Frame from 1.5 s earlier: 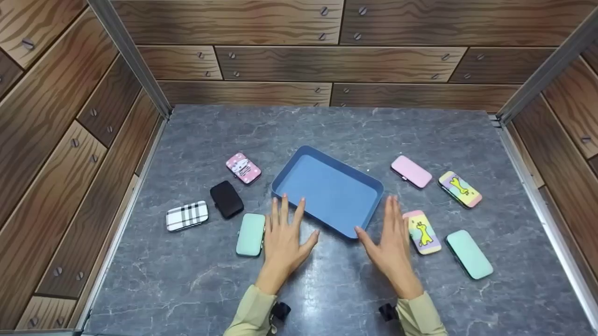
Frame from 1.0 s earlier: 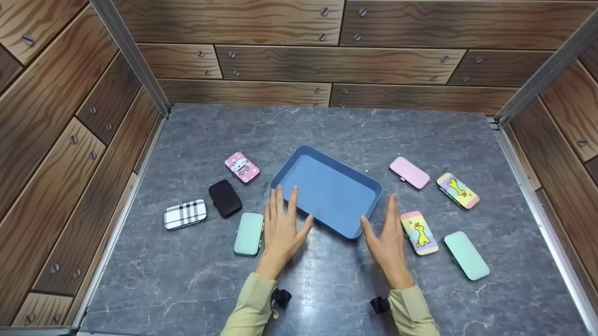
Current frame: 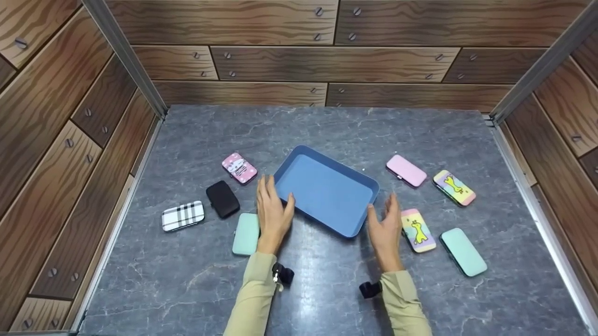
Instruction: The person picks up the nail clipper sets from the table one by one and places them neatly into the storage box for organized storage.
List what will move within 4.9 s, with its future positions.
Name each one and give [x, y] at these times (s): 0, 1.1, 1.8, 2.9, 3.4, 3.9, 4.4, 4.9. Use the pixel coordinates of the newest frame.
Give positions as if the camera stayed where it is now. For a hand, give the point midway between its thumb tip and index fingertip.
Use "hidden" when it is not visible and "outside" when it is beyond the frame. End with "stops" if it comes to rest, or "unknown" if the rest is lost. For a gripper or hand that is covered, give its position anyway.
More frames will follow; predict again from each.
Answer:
blue plastic tray: [324, 190] [325, 191] [325, 190] [328, 195] [327, 199] [327, 202] stops
left hand: [290, 189] [284, 187] [284, 188] [288, 204] [287, 213] [288, 216] [289, 220] [288, 207]
right hand: [388, 203] [378, 208] [378, 207] [384, 201] stops

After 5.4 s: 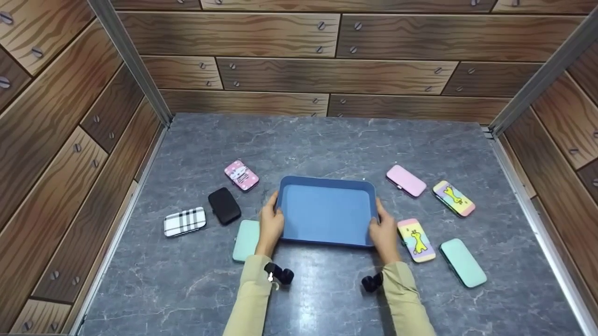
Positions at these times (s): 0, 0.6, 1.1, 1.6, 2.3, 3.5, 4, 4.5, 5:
yellow and pink giraffe nail clipper case: [416, 240] [416, 240] [416, 240] [416, 240] [416, 240] [413, 240] [412, 240] [412, 239] [411, 226]
right hand: [382, 211] [382, 208] [381, 205] [401, 204] [421, 229] [423, 236] [421, 239] [424, 240] [422, 229]

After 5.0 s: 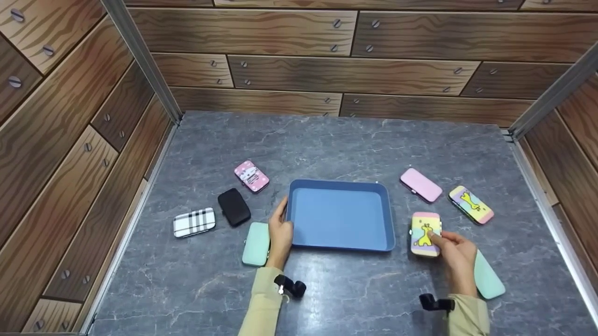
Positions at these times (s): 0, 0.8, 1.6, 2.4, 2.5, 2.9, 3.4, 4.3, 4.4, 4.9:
yellow and pink giraffe nail clipper case: [426, 233] [392, 213] [358, 207] [336, 209] [334, 210] [321, 209] [312, 207] [302, 208] stops
right hand: [437, 236] [406, 217] [372, 210] [350, 212] [348, 213] [336, 212] [327, 209] [316, 211] stops

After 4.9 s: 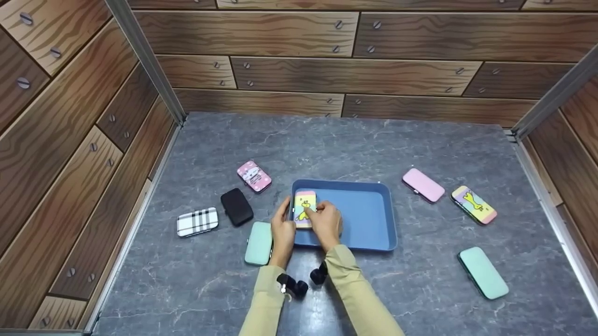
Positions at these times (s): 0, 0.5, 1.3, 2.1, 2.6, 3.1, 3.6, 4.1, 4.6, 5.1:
right hand: [318, 212] [319, 214] [323, 213] [334, 207] [345, 205] [359, 206] [380, 210] [410, 217] [441, 234] [468, 247]

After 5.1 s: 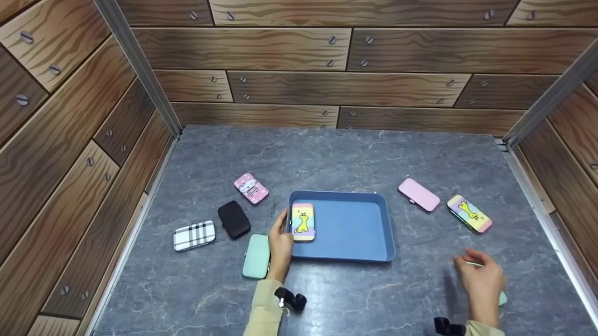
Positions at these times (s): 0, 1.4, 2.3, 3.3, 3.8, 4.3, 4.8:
mint green nail clipper case: [481, 282] [481, 282] [478, 280] [474, 282] [474, 285] [473, 276] [466, 264]
right hand: [465, 256] [485, 276] [486, 278] [480, 279] [483, 284] [481, 277] [473, 260]

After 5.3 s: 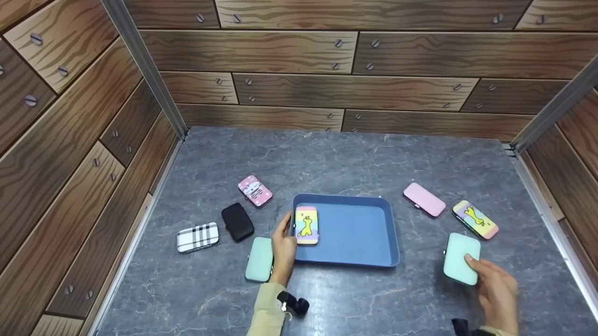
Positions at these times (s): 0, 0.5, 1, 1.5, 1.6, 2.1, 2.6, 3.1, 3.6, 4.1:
mint green nail clipper case: [462, 259] [442, 245] [425, 236] [410, 231] [407, 230] [394, 226] [375, 223] [358, 222] [341, 219] [335, 220]
right hand: [468, 256] [452, 245] [436, 236] [421, 232] [418, 231] [405, 227] [386, 224] [370, 224] [353, 222] [347, 221]

